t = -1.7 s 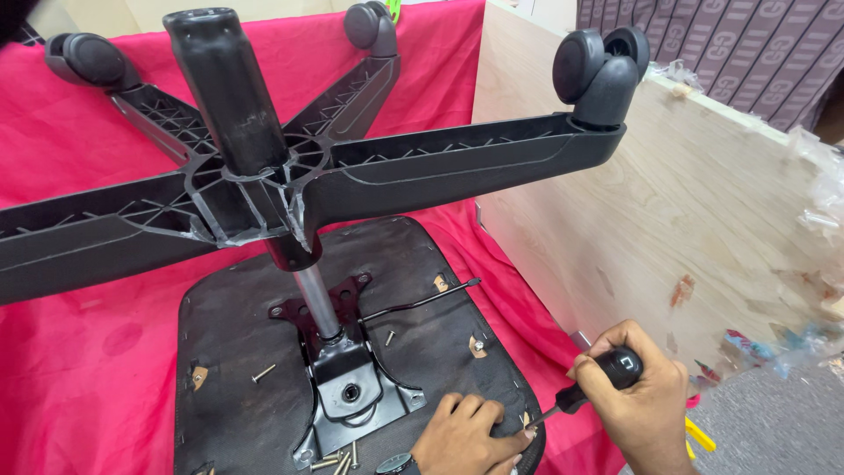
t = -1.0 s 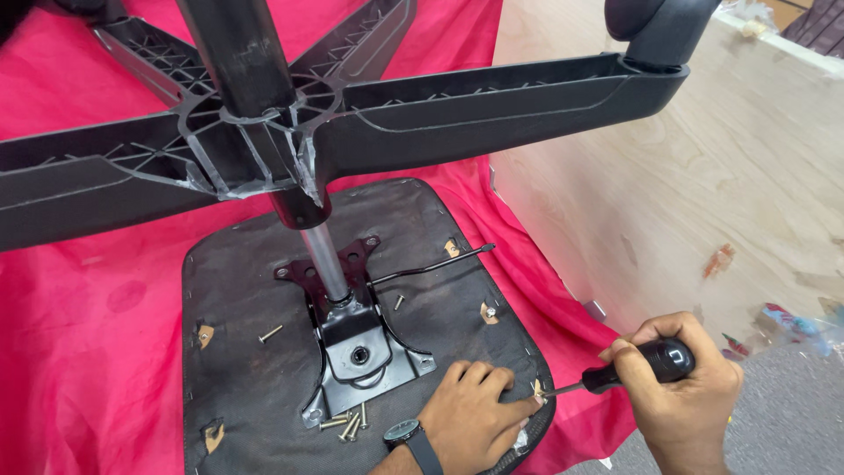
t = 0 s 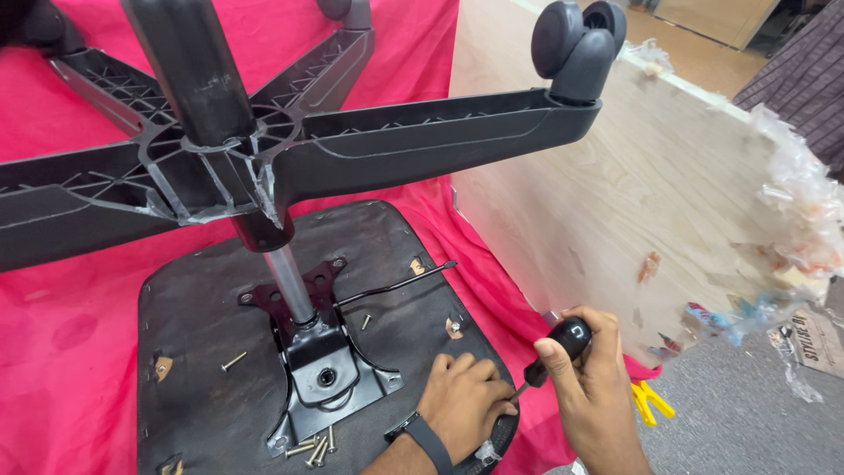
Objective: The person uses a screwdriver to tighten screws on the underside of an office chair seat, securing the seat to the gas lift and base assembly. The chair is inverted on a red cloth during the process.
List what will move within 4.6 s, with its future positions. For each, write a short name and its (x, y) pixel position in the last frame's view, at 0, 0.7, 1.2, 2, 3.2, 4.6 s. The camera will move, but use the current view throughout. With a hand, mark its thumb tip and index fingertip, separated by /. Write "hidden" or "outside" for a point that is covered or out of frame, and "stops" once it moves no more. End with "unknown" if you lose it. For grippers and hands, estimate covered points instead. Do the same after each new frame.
black-handled screwdriver: (546, 363) (538, 366) (511, 355) (513, 346) (519, 324) (523, 326)
left hand: (514, 409)/(509, 400) (524, 396)/(523, 380) (513, 390)/(502, 372) (521, 377)/(528, 363) (517, 361)/(523, 335) (519, 356)/(515, 332)
right hand: (543, 341)/(566, 318) (537, 357)/(534, 338) (507, 347)/(513, 314) (498, 341)/(519, 283) (500, 310)/(529, 273) (509, 314)/(529, 281)

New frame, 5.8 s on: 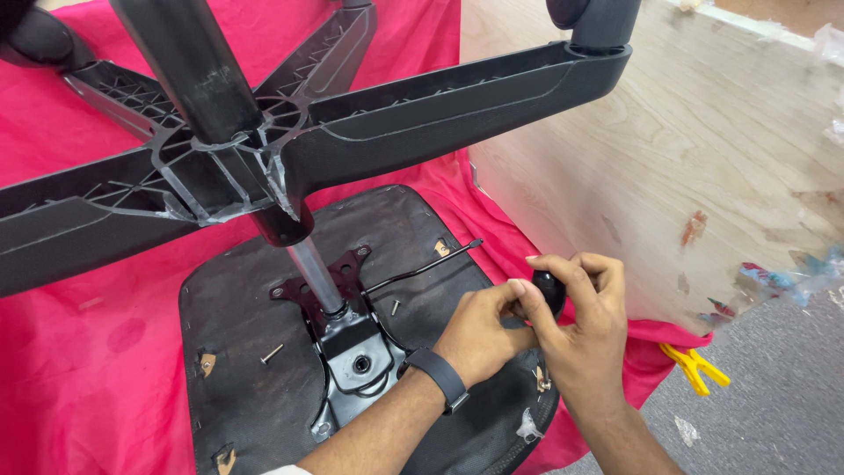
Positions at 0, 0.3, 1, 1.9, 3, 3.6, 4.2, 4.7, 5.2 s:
black-handled screwdriver: (545, 306) (546, 309) (563, 312) (542, 317) (560, 319) (569, 321) (553, 318) (557, 306) (561, 311)
left hand: (540, 330)/(540, 305) (548, 337)/(551, 307) (555, 337)/(552, 311) (553, 345)/(549, 313) (558, 348)/(555, 326) (559, 348)/(558, 323) (556, 353)/(552, 337) (556, 341)/(559, 321) (560, 349)/(556, 312)
right hand: (519, 289)/(539, 260) (537, 293)/(539, 265) (534, 288)/(562, 268) (535, 298)/(536, 275) (549, 304)/(554, 269) (545, 309)/(562, 274) (538, 321)/(549, 277) (548, 304)/(574, 252) (546, 297)/(565, 252)

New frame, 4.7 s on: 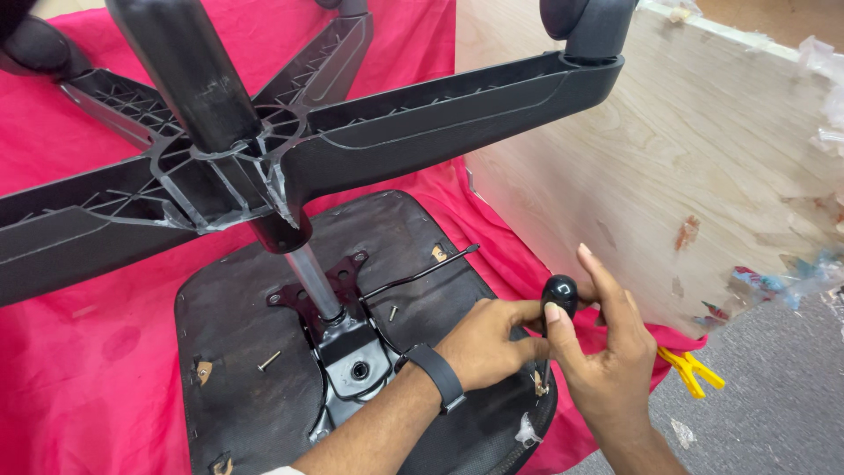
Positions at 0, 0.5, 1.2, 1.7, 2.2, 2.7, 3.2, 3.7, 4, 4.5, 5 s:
black-handled screwdriver: (554, 314) (559, 319) (564, 319) (558, 321) (566, 323) (567, 322) (573, 325) (564, 325) (555, 324) (556, 326) (571, 328)
left hand: (554, 349)/(556, 329) (558, 357)/(553, 319) (559, 353)/(555, 318) (548, 343)/(550, 308) (556, 343)/(559, 321) (559, 351)/(560, 327) (561, 358)/(557, 331) (566, 357)/(561, 327) (562, 358)/(563, 321) (571, 353)/(565, 324) (565, 351)/(564, 325)
right hand: (546, 312)/(570, 260) (544, 305)/(562, 261) (538, 310)/(589, 260) (526, 311)/(562, 268) (542, 308)/(572, 270) (539, 306)/(569, 272) (549, 308)/(575, 271) (549, 315)/(574, 272) (551, 312)/(567, 275) (548, 321)/(565, 270) (547, 317)/(586, 272)

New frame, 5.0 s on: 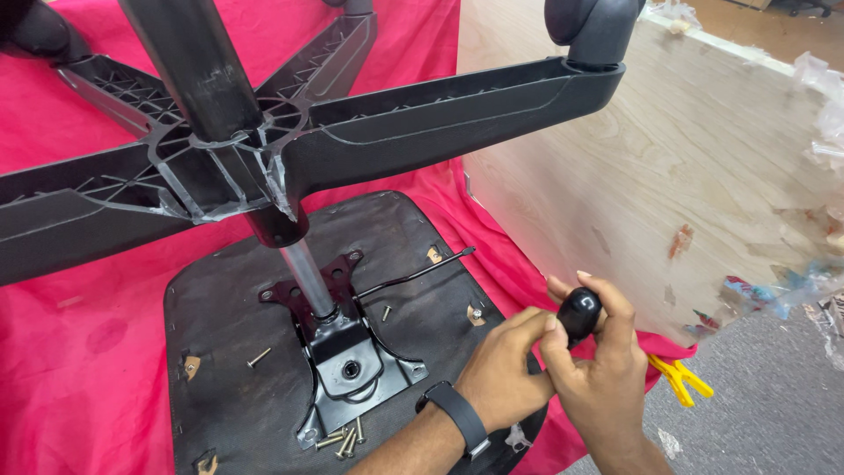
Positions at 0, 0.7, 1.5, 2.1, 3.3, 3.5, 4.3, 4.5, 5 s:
black-handled screwdriver: (570, 331) (558, 325) (554, 317) (545, 321) (557, 317) (556, 322) (563, 316) (557, 312) (573, 316)
left hand: (563, 353)/(562, 328) (564, 349)/(563, 317) (565, 337)/(546, 307) (542, 347)/(564, 319) (553, 337)/(554, 313) (555, 348)/(554, 323) (562, 346)/(550, 318) (556, 344)/(547, 315) (559, 348)/(559, 312)
right hand: (546, 319)/(585, 275) (547, 314)/(574, 277) (544, 307)/(566, 276) (545, 310)/(556, 278) (539, 315)/(581, 267) (528, 317)/(573, 272) (543, 304)/(569, 276) (537, 300)/(571, 265) (549, 293)/(587, 259)

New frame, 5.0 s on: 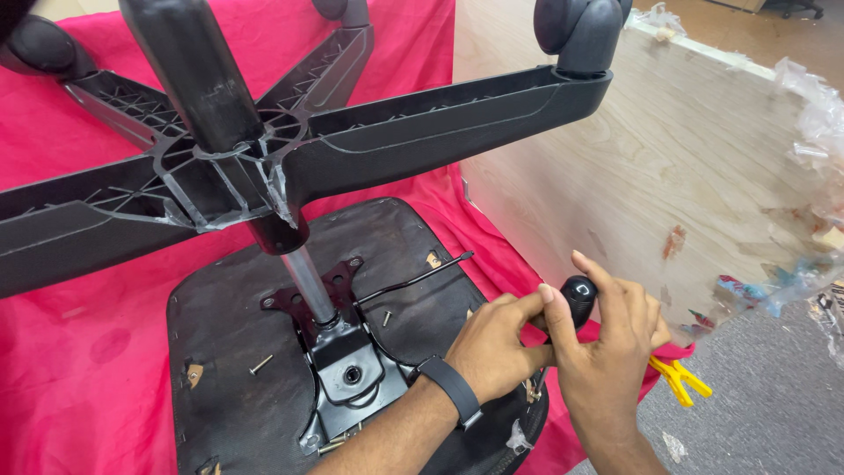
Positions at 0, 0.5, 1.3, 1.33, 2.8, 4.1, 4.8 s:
black-handled screwdriver: (568, 318) (566, 317) (552, 323) (553, 323) (532, 327) (546, 292) (495, 270)
left hand: (556, 350)/(554, 314) (553, 350)/(549, 316) (551, 342)/(552, 296) (549, 341)/(550, 297) (536, 355)/(526, 326) (449, 332)/(450, 327) (476, 319)/(478, 311)
right hand: (544, 295)/(581, 261) (542, 302)/(575, 264) (529, 309)/(551, 276) (530, 307)/(551, 275) (516, 323)/(531, 280) (543, 280)/(583, 256) (482, 266)/(504, 213)

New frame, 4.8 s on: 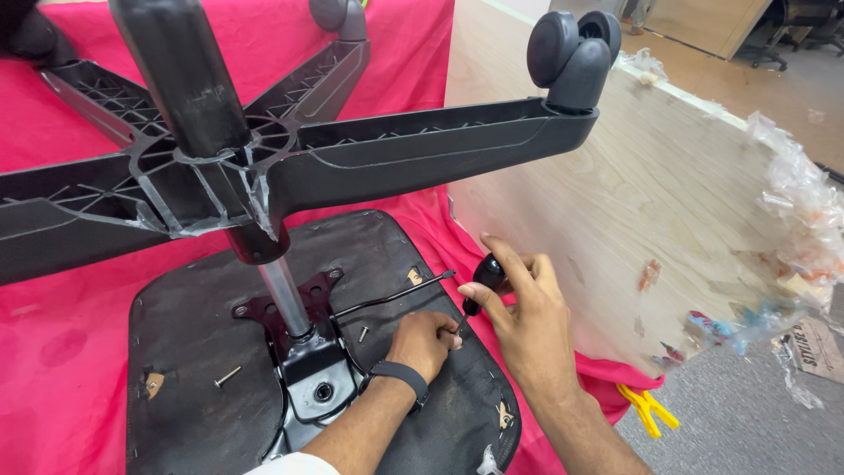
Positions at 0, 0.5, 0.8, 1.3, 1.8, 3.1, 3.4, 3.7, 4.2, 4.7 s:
black-handled screwdriver: (477, 294) (472, 290) (493, 290) (478, 368) (477, 385) (473, 388) (466, 365) (501, 294) (491, 289) (485, 291)
right hand: (465, 289)/(489, 238) (464, 274)/(474, 236) (486, 271)/(504, 241) (512, 320)/(514, 327) (489, 367)/(489, 371) (480, 364)/(489, 371) (500, 334)/(506, 331) (514, 271)/(529, 249) (493, 265)/(516, 238) (482, 274)/(502, 241)

